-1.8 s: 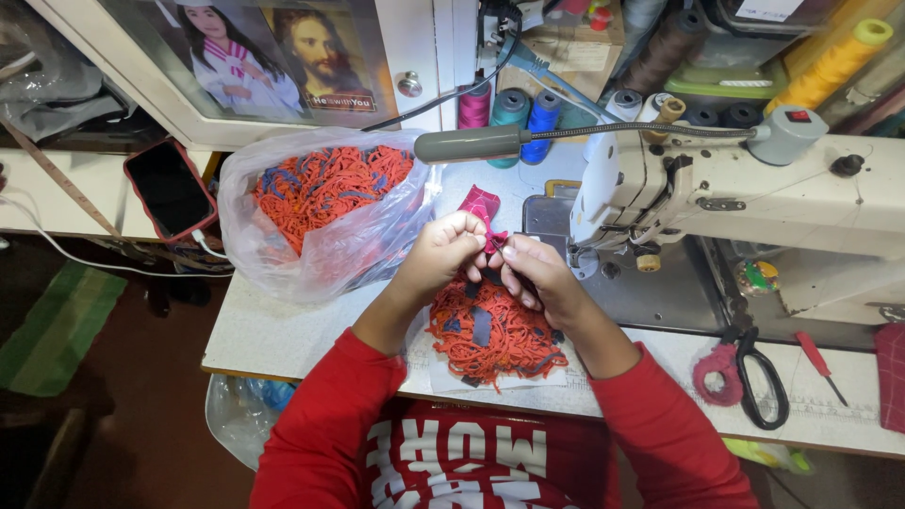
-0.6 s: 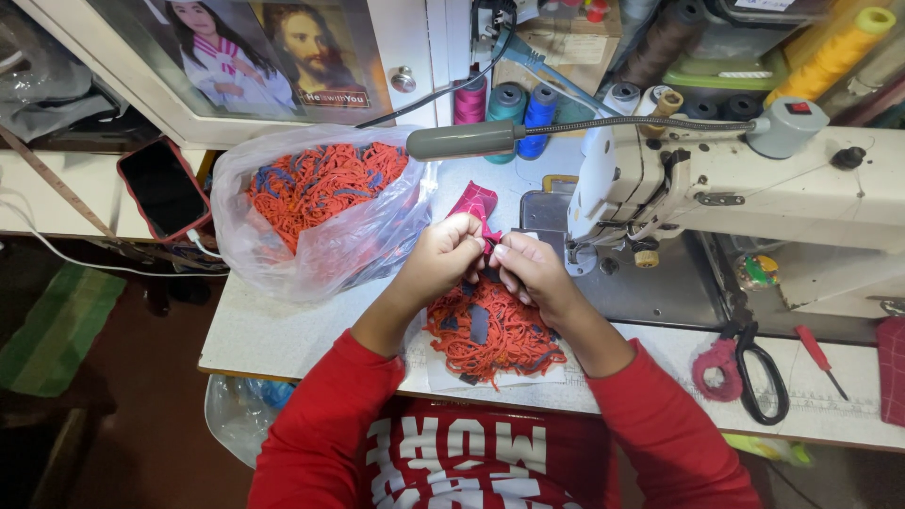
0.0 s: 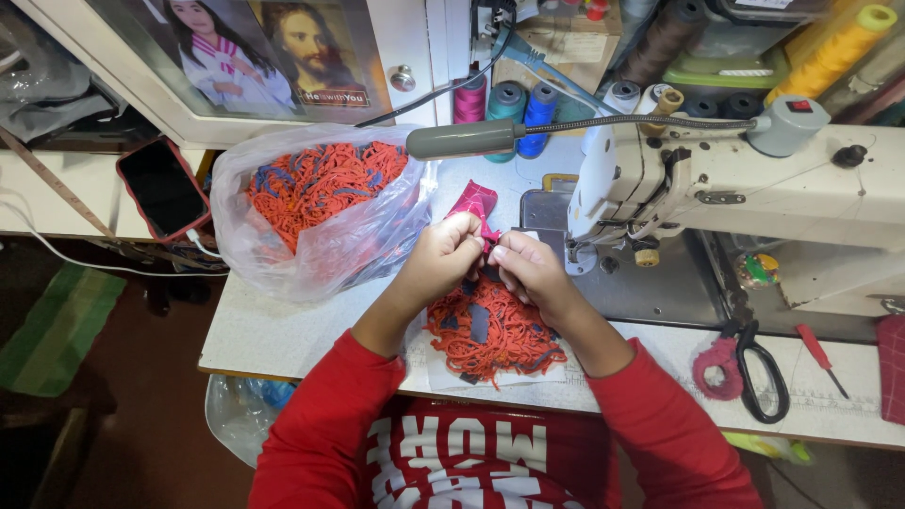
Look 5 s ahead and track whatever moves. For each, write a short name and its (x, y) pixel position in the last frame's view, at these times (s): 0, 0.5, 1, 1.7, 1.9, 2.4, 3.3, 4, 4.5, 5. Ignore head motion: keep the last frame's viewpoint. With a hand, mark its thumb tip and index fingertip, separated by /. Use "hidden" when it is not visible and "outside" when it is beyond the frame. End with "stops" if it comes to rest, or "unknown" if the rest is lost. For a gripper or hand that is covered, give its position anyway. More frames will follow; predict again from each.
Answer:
pink checked fabric piece: (479, 208) (478, 208) (478, 207) (479, 208) (478, 208) (478, 208) (478, 208) (479, 209) (498, 218) (498, 217)
right hand: (497, 249)/(490, 262) (495, 251)/(491, 265) (493, 251)/(492, 265) (492, 253)/(493, 266) (493, 252)/(493, 263) (488, 256)/(496, 264) (489, 256)/(496, 262) (501, 242)/(498, 281) (505, 244)/(491, 254) (505, 245)/(496, 256)

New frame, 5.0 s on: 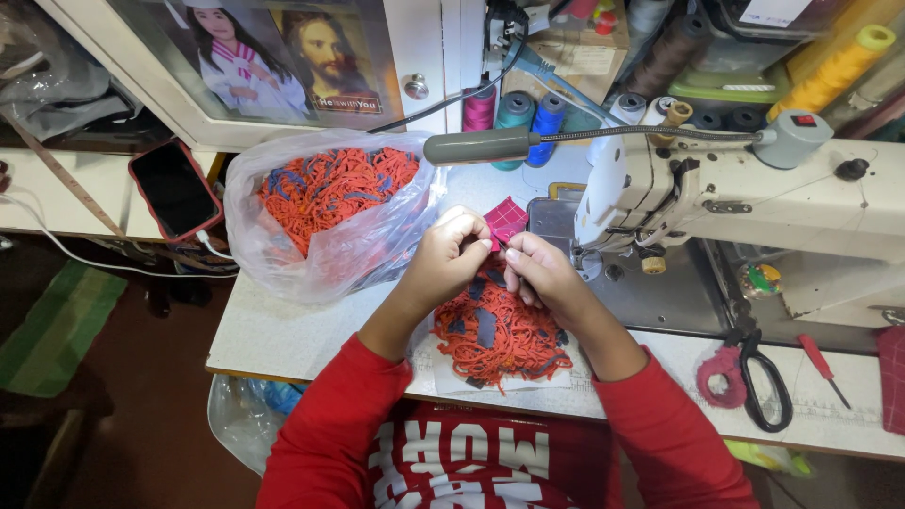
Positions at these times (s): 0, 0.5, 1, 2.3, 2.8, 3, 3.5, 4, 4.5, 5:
right hand: (511, 250)/(501, 260) (509, 250)/(499, 256) (506, 252)/(497, 237) (499, 258)/(494, 258) (496, 261)/(495, 257) stops

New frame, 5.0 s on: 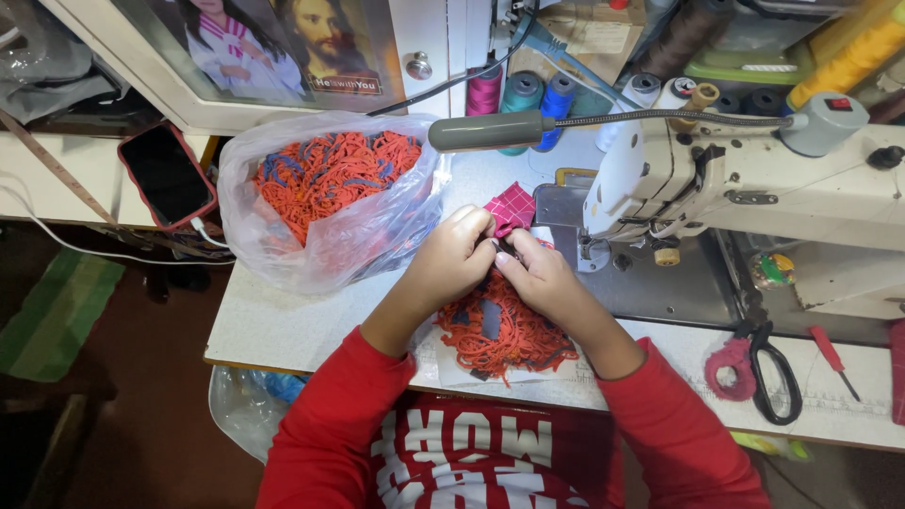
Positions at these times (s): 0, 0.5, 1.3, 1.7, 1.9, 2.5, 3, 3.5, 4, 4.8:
right hand: (497, 255)/(499, 250) (498, 256)/(496, 247) (501, 260)/(503, 254) (498, 262)/(506, 258) (499, 262)/(507, 258) (500, 262)/(505, 256) (498, 261)/(505, 256) (498, 262)/(506, 257) (498, 263)/(511, 264) (496, 264)/(512, 266)

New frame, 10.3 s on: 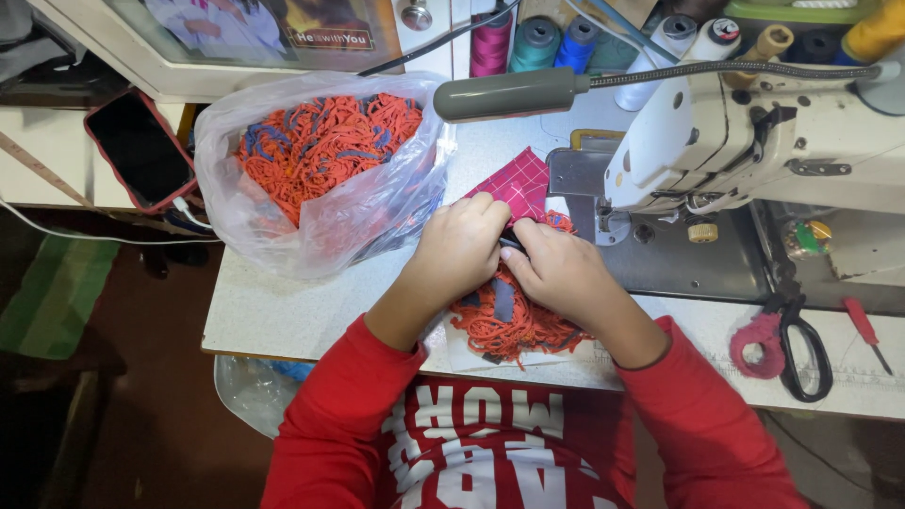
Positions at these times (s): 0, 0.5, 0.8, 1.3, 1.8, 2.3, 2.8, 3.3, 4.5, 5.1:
left hand: (493, 239)/(501, 222) (494, 245)/(500, 225) (493, 249)/(496, 231) (491, 253)/(491, 240) (493, 251)/(493, 238) (495, 252)/(497, 234) stops

